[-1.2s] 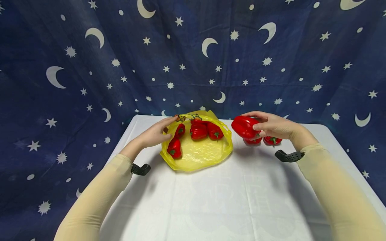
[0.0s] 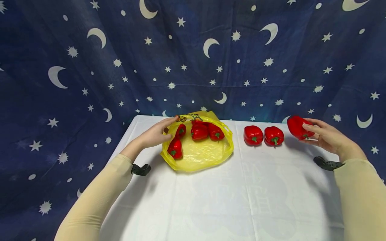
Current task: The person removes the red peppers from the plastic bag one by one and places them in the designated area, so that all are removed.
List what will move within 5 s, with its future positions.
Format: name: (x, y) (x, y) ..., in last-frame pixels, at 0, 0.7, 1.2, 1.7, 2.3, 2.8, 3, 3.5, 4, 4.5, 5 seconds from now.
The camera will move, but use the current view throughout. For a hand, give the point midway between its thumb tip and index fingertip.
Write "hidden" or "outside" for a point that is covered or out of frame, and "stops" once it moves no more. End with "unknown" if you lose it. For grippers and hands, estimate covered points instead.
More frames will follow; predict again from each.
red bell pepper: (300, 127) (300, 136) stops
right hand: (306, 123) (307, 130) (306, 132) (306, 131) (306, 132) (305, 133) (305, 133) (304, 134) (314, 128) (319, 107) (274, 107)

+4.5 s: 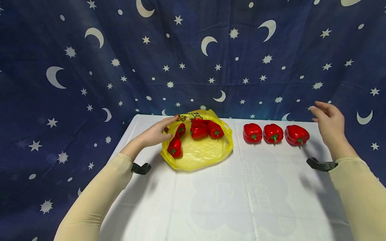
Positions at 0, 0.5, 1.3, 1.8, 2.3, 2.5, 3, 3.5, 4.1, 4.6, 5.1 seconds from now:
right hand: (318, 104) (272, 104) (205, 139) (188, 147) (180, 143) (179, 143) (177, 145) (181, 146) (178, 149) (182, 150) (181, 152)

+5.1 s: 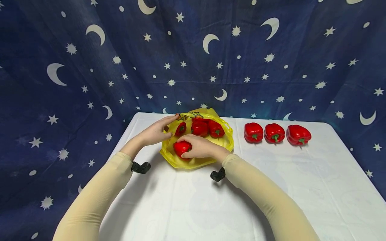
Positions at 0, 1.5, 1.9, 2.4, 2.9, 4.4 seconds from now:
red bell pepper: (183, 149) (189, 147) (189, 147) (189, 147) (193, 144) (264, 125)
right hand: (181, 150) (188, 144) (188, 145) (188, 145) (194, 143) (270, 121)

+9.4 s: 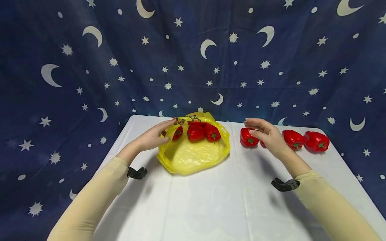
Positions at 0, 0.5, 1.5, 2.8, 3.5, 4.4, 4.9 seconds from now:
red bell pepper: (196, 133) (196, 133) (194, 134) (190, 139) stops
right hand: (250, 125) (229, 134) (194, 138) (189, 139) stops

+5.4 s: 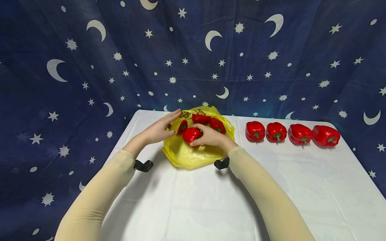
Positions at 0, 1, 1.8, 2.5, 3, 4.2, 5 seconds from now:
red bell pepper: (192, 135) (192, 136) (193, 139) (214, 144) (239, 148) (259, 152) (260, 153)
right hand: (191, 136) (192, 134) (194, 137) (215, 143) (241, 148) (261, 149) (265, 151)

